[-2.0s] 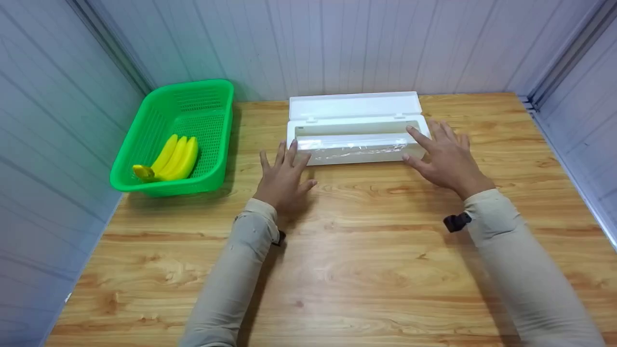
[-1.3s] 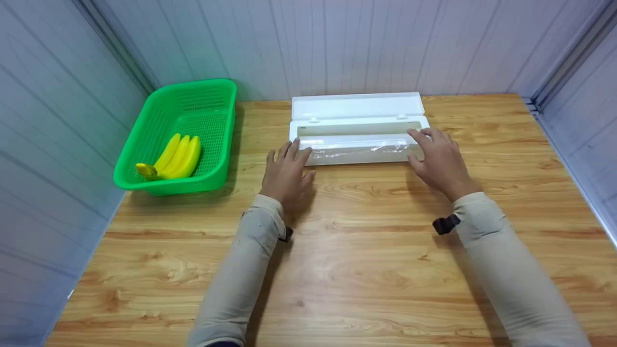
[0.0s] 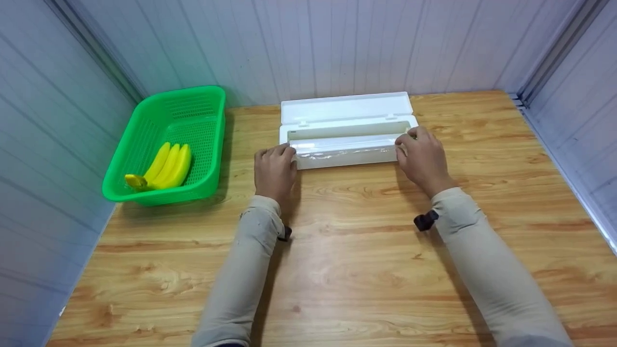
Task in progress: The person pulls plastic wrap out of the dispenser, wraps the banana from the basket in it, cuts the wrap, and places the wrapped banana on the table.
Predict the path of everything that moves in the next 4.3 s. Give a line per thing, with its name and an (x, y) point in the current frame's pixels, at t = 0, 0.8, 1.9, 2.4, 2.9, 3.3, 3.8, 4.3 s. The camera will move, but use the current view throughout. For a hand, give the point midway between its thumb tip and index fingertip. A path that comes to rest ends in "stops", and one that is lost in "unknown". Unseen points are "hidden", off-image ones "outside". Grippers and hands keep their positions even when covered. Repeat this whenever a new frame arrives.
clear plastic wrap: (345, 152) (347, 149) (348, 137) (348, 133) (349, 129) (351, 128) (351, 124) (352, 119)
left hand: (291, 154) (290, 150) (289, 137) (291, 131) (291, 123) (291, 119) (291, 113) (291, 105)
right hand: (395, 144) (396, 145) (399, 132) (399, 125) (402, 120) (404, 117) (404, 113) (407, 104)

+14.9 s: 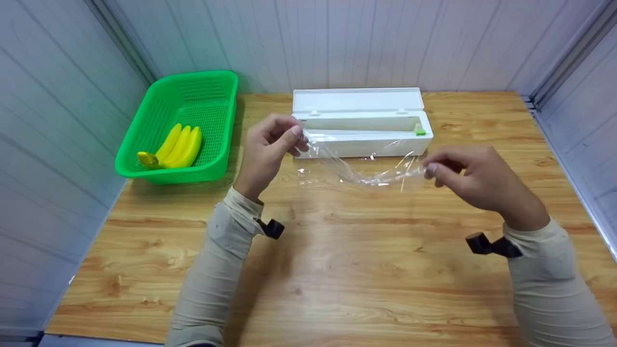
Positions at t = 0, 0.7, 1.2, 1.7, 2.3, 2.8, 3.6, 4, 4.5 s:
clear plastic wrap: (364, 162) (363, 197) (365, 210) (363, 214) (362, 218) (361, 217) (357, 208) stops
left hand: (299, 128) (304, 194) (310, 216) (309, 244) (310, 260) (307, 232) (299, 160) (303, 155) (304, 149)
right hand: (424, 168) (410, 238) (409, 258) (409, 273) (413, 282) (399, 236) (421, 159) (416, 161) (410, 168)

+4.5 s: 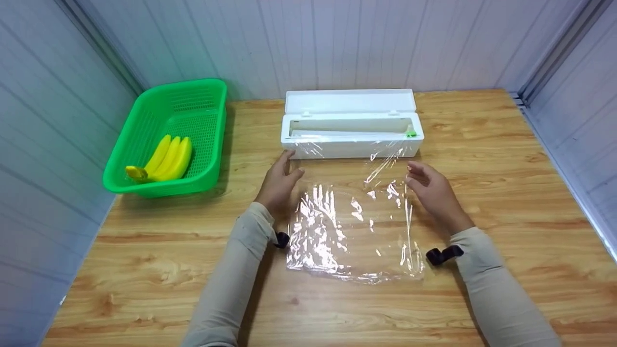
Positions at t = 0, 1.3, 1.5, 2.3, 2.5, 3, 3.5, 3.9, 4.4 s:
left hand: (295, 156) (294, 158) (291, 159) (262, 158) (260, 160) (253, 158) (231, 148) (206, 149) (198, 154)
right hand: (403, 170) (395, 187) (393, 192) stops

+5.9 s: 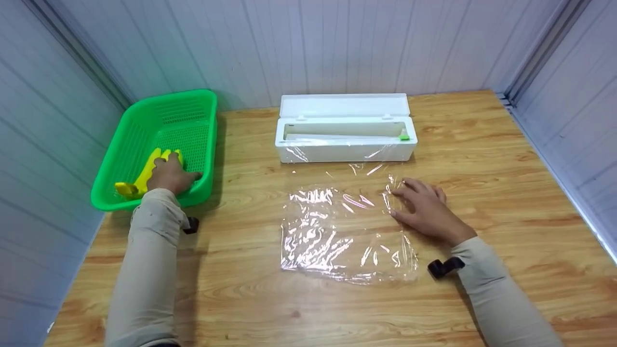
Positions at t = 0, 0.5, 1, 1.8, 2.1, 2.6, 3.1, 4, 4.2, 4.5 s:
yellow banana bunch: (159, 173) (160, 172) (156, 172) (165, 174) (167, 174) (170, 175) (170, 173) (171, 171) (171, 170) (169, 166)
left hand: (185, 163) (184, 169) (176, 176) (170, 178) (174, 180) (175, 176) (173, 175) (174, 179) (176, 181) (173, 176)

